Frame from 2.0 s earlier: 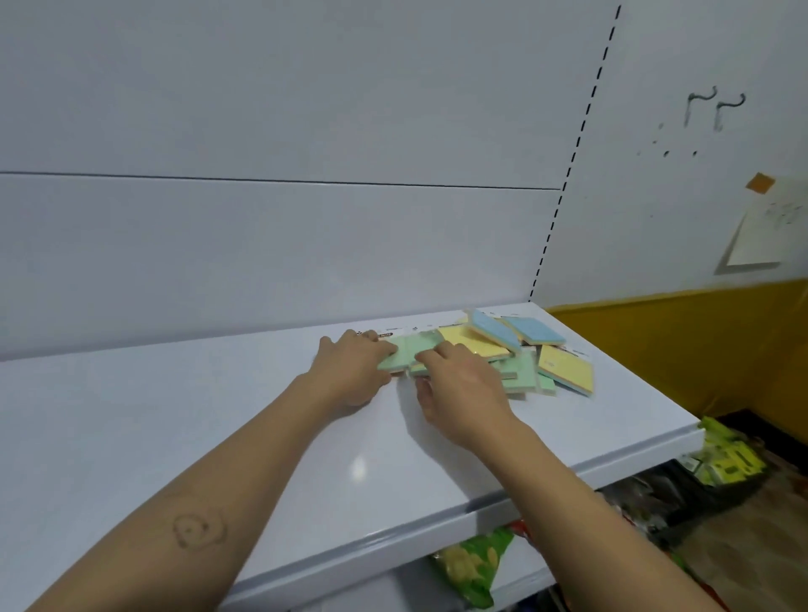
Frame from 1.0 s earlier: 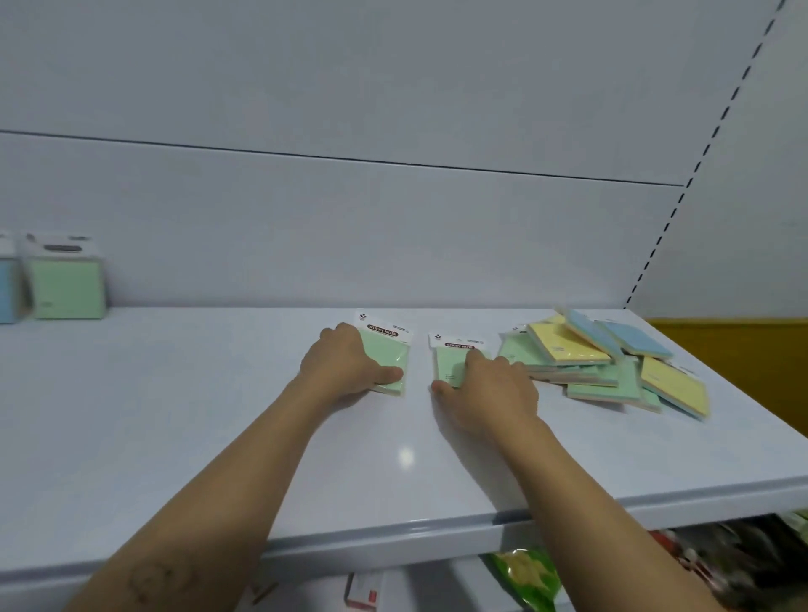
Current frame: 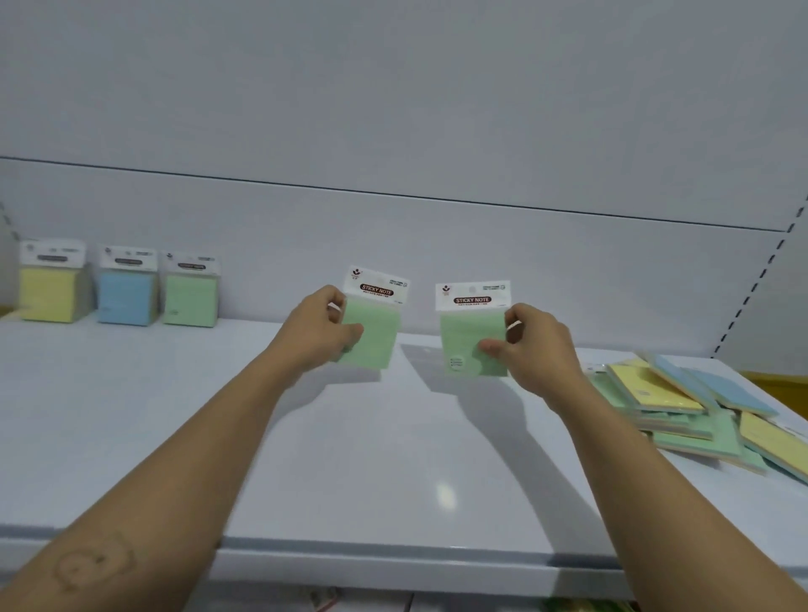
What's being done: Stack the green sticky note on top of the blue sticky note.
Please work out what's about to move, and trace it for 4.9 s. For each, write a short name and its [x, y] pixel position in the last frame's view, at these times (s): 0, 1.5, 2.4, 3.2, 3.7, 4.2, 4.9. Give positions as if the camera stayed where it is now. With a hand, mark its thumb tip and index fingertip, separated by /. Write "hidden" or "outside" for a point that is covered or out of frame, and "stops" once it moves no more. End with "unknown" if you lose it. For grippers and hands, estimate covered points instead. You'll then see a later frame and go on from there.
green sticky note pack: [371, 322] [115, 279] [137, 293] [174, 303] [196, 300] stops
green sticky note pack: [473, 331] [195, 292] [194, 294] hidden hidden hidden hidden
left hand: [356, 328]/[350, 318] [81, 278]/[79, 268] [109, 292]/[103, 284] [135, 306]/[136, 288] [134, 309]/[138, 297] [138, 312]/[142, 299] [213, 315]/[215, 286]
right hand: [480, 344]/[494, 335] [202, 302]/[216, 293] [196, 300]/[214, 296] [183, 317]/[188, 313] [202, 307]/[216, 306] [198, 305]/[219, 302] [266, 322]/[301, 279]

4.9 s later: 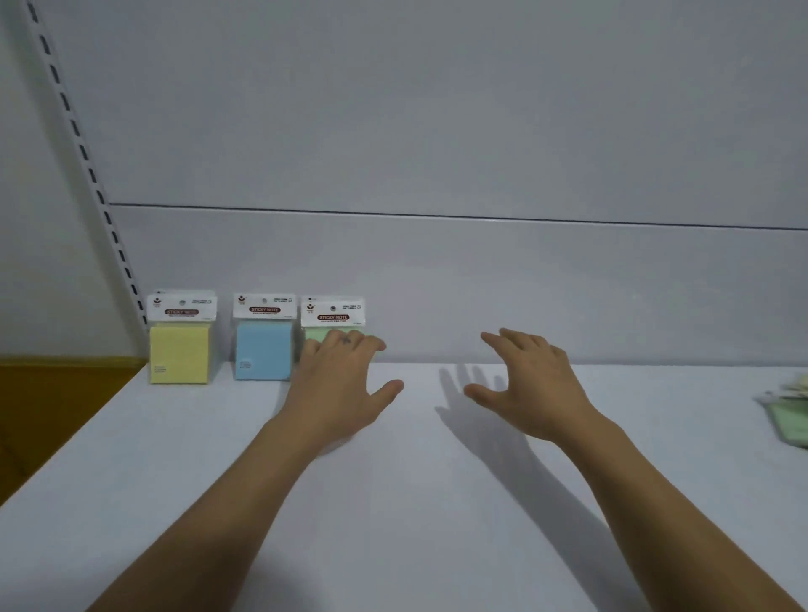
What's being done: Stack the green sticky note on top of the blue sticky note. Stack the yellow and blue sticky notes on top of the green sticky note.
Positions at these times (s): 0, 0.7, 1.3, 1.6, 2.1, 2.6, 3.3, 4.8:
yellow sticky note pack: hidden outside outside outside outside outside [603, 313] [174, 343]
blue sticky note pack: hidden outside outside outside outside outside [696, 323] [248, 346]
left hand: [403, 374]/[387, 337] [780, 428]/[749, 381] outside outside outside outside [614, 340]/[604, 323] [145, 362]/[143, 349]
right hand: [465, 378]/[483, 323] outside outside outside outside outside [718, 338]/[718, 334] [267, 365]/[275, 357]

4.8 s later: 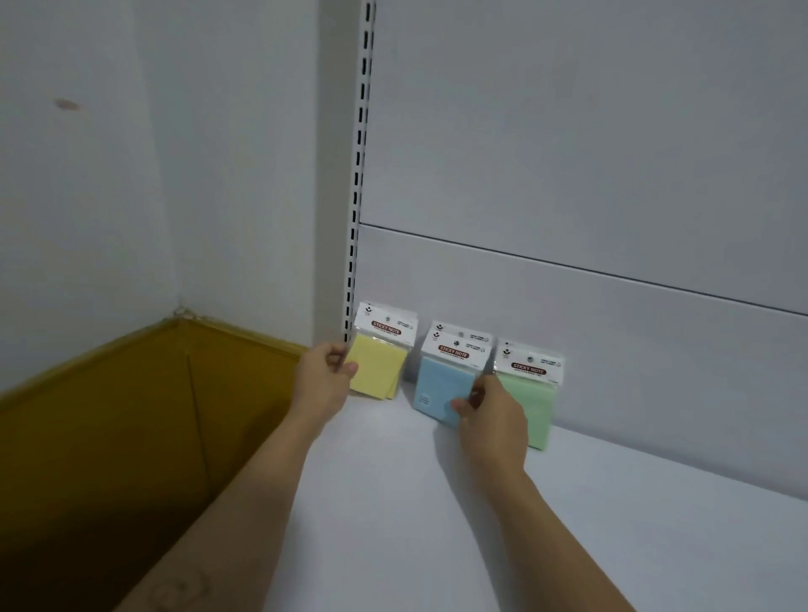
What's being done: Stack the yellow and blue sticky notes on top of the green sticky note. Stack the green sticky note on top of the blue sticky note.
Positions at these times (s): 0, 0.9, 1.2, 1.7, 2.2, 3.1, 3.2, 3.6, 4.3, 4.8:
left hand: [354, 367]/[353, 355] [355, 365]/[346, 355] [392, 391]/[347, 340] [393, 390]/[348, 344] [485, 417]/[468, 355] outside outside outside outside outside
right hand: [460, 402]/[469, 395] [463, 401]/[492, 364] [428, 423]/[438, 411] [418, 428]/[431, 399] [521, 414]/[557, 346] outside outside outside outside outside

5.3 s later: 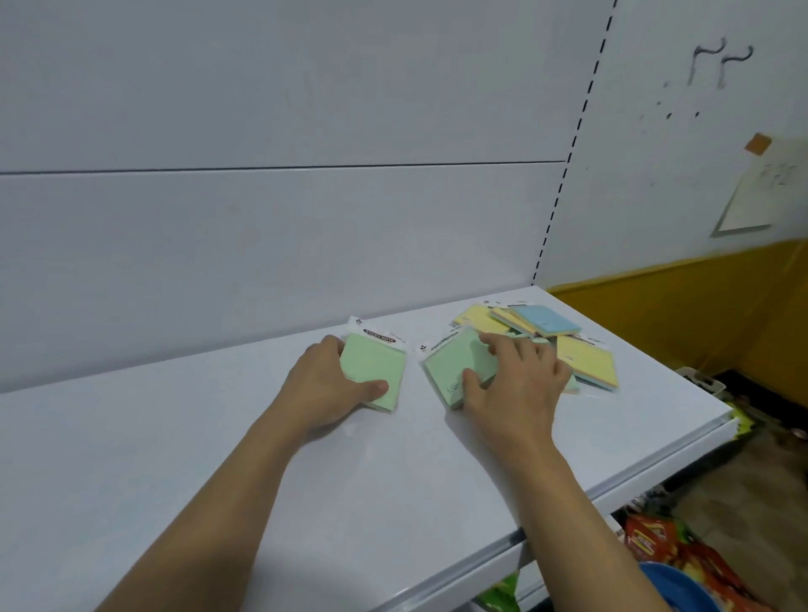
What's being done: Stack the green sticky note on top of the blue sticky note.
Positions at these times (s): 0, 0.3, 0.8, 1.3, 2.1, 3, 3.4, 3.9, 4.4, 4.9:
green sticky note pack: [374, 366] [370, 366] [362, 352] [350, 351] [230, 353] outside outside outside outside outside
green sticky note pack: [457, 365] [432, 375] [418, 372] [414, 363] [372, 357] outside outside outside outside outside
left hand: [384, 385]/[356, 358] [362, 369]/[357, 354] [357, 363]/[342, 345] [339, 372]/[326, 357] [202, 373]/[201, 371] outside outside outside outside outside
right hand: [468, 368]/[484, 335] [435, 368]/[480, 343] [397, 386]/[448, 370] [409, 360]/[436, 348] [388, 366]/[396, 355] outside outside outside outside outside

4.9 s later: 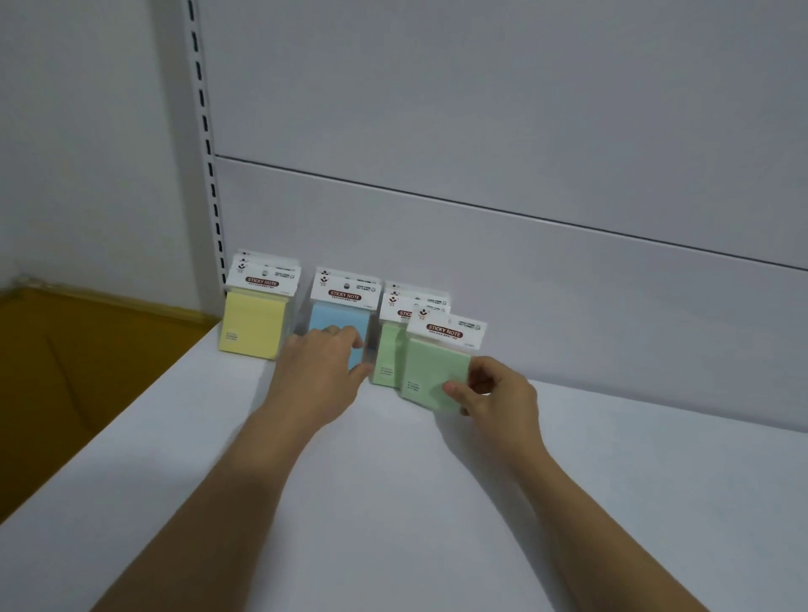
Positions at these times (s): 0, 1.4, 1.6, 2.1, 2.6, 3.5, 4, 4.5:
green sticky note pack: [439, 362] [407, 355] stops
left hand: [372, 352]/[360, 335] [509, 384]/[496, 339] [619, 405]/[599, 353] outside outside outside outside outside
right hand: [447, 388]/[452, 374] [578, 395]/[604, 351] [684, 418]/[717, 371] outside outside outside outside outside

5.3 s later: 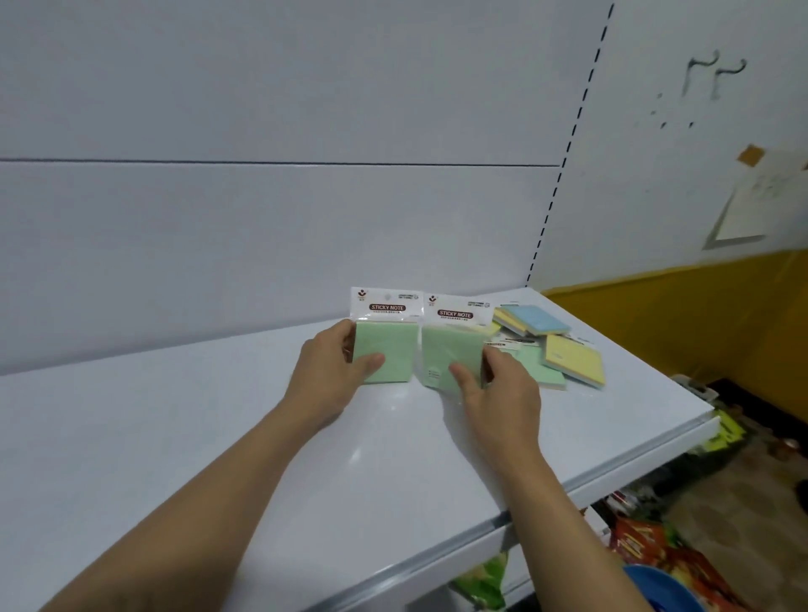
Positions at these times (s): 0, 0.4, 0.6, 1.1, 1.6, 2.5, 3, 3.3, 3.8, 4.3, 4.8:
green sticky note pack: [385, 338] [339, 345] [304, 337] [88, 311] outside outside outside outside outside hidden hidden
green sticky note pack: [454, 344] [448, 347] [430, 335] [250, 285] outside outside outside outside outside outside outside
left hand: [380, 360]/[375, 337] [330, 367]/[332, 347] [291, 360]/[292, 340] [65, 346]/[55, 325] outside outside outside outside outside outside outside
right hand: [455, 363]/[469, 365] [446, 368]/[459, 371] [434, 355]/[448, 364] [259, 313]/[269, 303] outside outside outside outside outside outside outside

